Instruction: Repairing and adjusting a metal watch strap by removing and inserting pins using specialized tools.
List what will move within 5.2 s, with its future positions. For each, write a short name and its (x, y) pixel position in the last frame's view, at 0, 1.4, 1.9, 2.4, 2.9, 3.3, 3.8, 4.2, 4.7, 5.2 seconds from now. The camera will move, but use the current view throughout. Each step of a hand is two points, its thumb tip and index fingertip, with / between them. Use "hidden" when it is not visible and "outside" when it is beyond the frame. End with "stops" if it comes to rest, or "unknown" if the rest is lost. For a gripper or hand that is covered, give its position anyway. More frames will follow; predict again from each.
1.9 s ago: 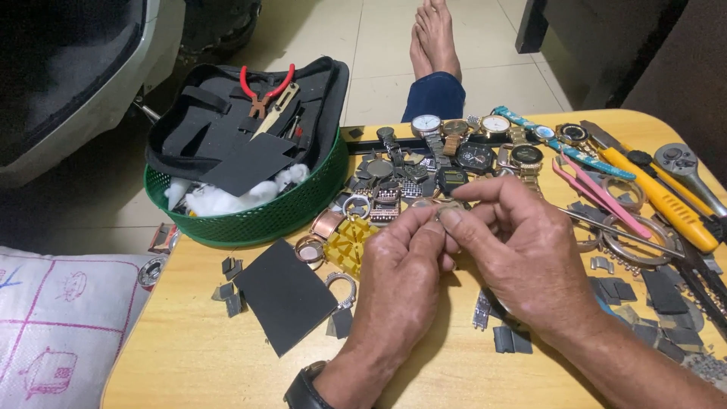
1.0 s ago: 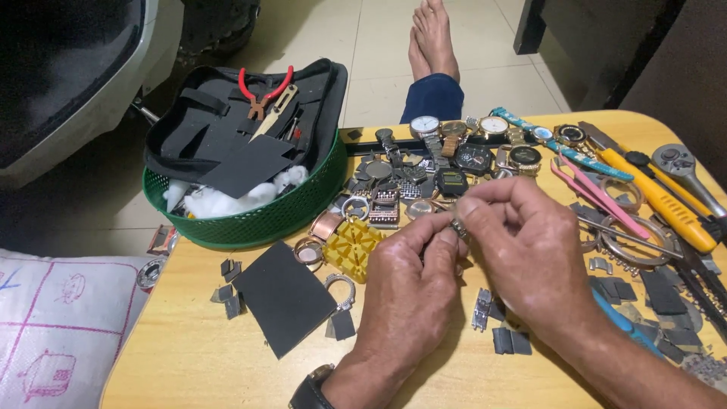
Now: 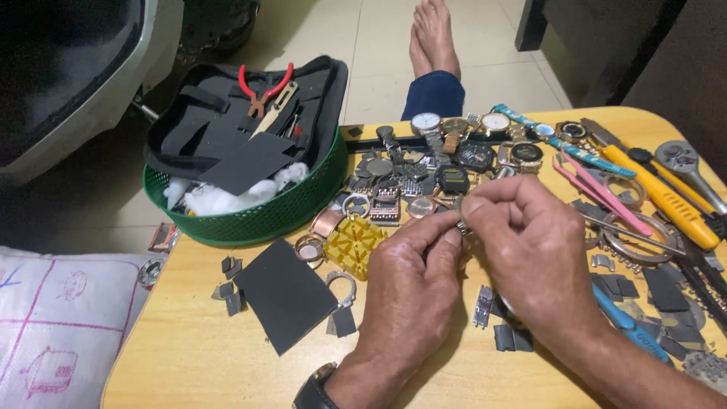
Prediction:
small silver metal watch clasp: (462, 227) (453, 217) (449, 213) (451, 218) (449, 207) (472, 207) (468, 205) (467, 206) (469, 203) (465, 209)
small folded piece of sandpaper: (461, 207) (465, 212) (462, 212) (462, 212) (461, 208) (473, 199) (471, 180) (474, 192) (480, 203) (475, 206)
left hand: (459, 243)/(478, 223) (443, 230)/(465, 223) (437, 226)/(448, 209) (439, 225)/(461, 231) (437, 219)/(452, 215) (475, 203)/(490, 203) (459, 209)/(485, 203) (458, 206)/(478, 202) (457, 207)/(477, 196) (454, 215)/(472, 203)
right hand: (472, 212)/(471, 206) (477, 207)/(472, 196) (477, 207)/(475, 196) (474, 206)/(472, 195) (474, 198)/(471, 184) (493, 196)/(477, 179) (483, 187)/(480, 195) (491, 194)/(468, 182) (494, 195)/(469, 176) (488, 199)/(465, 181)

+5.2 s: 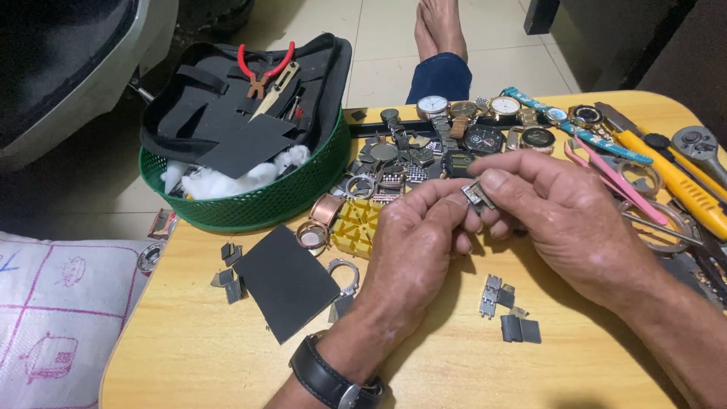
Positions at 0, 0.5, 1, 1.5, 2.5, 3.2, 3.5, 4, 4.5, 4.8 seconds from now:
small folded piece of sandpaper: (483, 193) (486, 200) (477, 180) (479, 182) (482, 178) (476, 184) (493, 181) (492, 187) (490, 184) (484, 186)
left hand: (462, 201)/(481, 190) (462, 206)/(484, 201) (452, 205)/(473, 199) (459, 210)/(484, 206) (453, 206)/(474, 200) (468, 211)/(493, 212) (465, 214)/(486, 214) (469, 212)/(485, 210) (470, 216)/(488, 216) (466, 214)/(481, 200)
right hand: (497, 186)/(473, 168) (497, 179)/(484, 193) (491, 190)/(479, 181) (494, 187)/(480, 194) (496, 194)/(479, 190) (484, 197)/(475, 203) (486, 194)/(464, 198) (477, 204)/(463, 198) (483, 193)/(467, 199) (482, 202)/(458, 177)

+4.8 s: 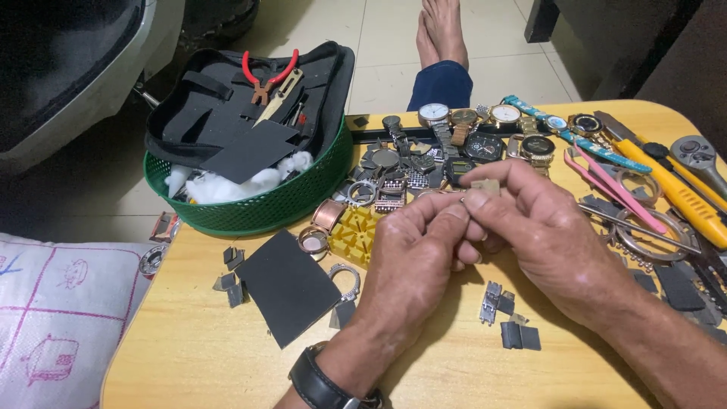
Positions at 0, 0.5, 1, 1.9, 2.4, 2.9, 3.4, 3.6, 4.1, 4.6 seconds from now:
small silver metal watch clasp: hidden (466, 202) (469, 205) (476, 209) (472, 198) (479, 207) (475, 215) (473, 204) (468, 211) (468, 204)
small folded piece of sandpaper: (485, 187) (482, 183) (491, 185) (470, 194) (480, 189) (472, 190) (467, 191) (471, 187) (467, 199) (474, 192)
left hand: (468, 216)/(482, 201) (459, 201)/(478, 195) (466, 214)/(482, 205) (469, 214)/(486, 206) (459, 199)/(478, 204) (471, 215)/(492, 207) (470, 213)/(490, 202) (462, 210)/(483, 202) stops
right hand: (483, 204)/(460, 179) (489, 194)/(465, 177) (479, 204)/(460, 188) (481, 187)/(467, 209) (495, 186)/(467, 176) (485, 187)/(474, 204) (485, 194)/(472, 192) (484, 184)/(471, 197) (481, 196)/(465, 192) (491, 188)/(475, 183)

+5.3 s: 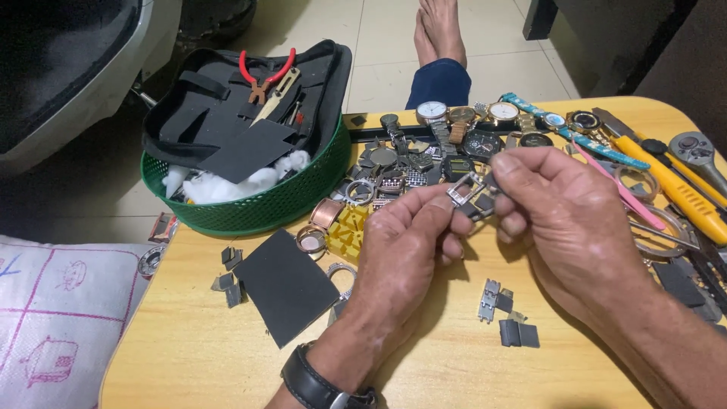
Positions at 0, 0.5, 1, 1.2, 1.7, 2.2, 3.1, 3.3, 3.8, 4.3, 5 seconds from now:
small silver metal watch clasp: (467, 193) (468, 198) (468, 202) (465, 198) (470, 200) (466, 197) (476, 178) (471, 198) hidden hidden hidden
small folded piece of sandpaper: (488, 184) (474, 182) (474, 187) (475, 192) (475, 184) (470, 183) (487, 175) (478, 176) (478, 169) (481, 177) (485, 182)
left hand: (447, 202)/(464, 187) (453, 204)/(473, 195) (457, 208)/(479, 201) (455, 206)/(475, 197) (461, 206)/(481, 211) (456, 205)/(474, 209) (459, 194)/(480, 194) (460, 197)/(484, 196) (462, 192)/(487, 198) stops
right hand: (508, 168)/(497, 158) (495, 178)/(478, 190) (492, 182)/(481, 195) (488, 186)/(477, 193) (496, 180)/(481, 201) (485, 189)/(473, 202) (478, 194)/(481, 157) (490, 186)/(487, 161) (481, 190)/(466, 176) (477, 193)/(463, 187) (476, 196)/(465, 178)

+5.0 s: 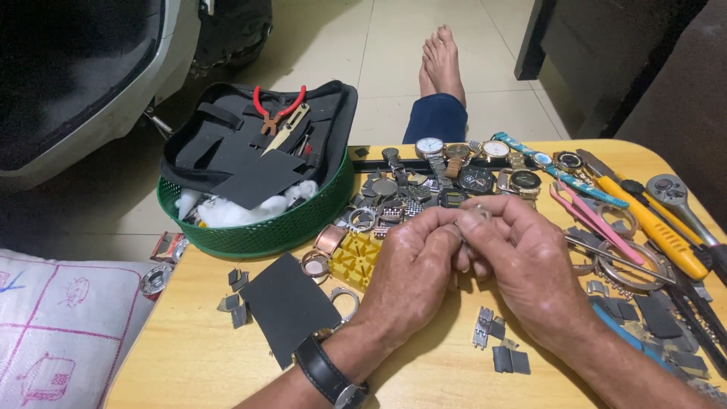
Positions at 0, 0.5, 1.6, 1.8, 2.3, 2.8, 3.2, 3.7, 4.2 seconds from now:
right hand: (471, 226)/(462, 208) (472, 225)/(462, 215) (479, 215)/(466, 196) (477, 218)/(469, 205) (472, 225)/(465, 203) (477, 216)/(457, 198) (471, 222)/(468, 194) (481, 217)/(471, 202) (477, 219)/(479, 194)

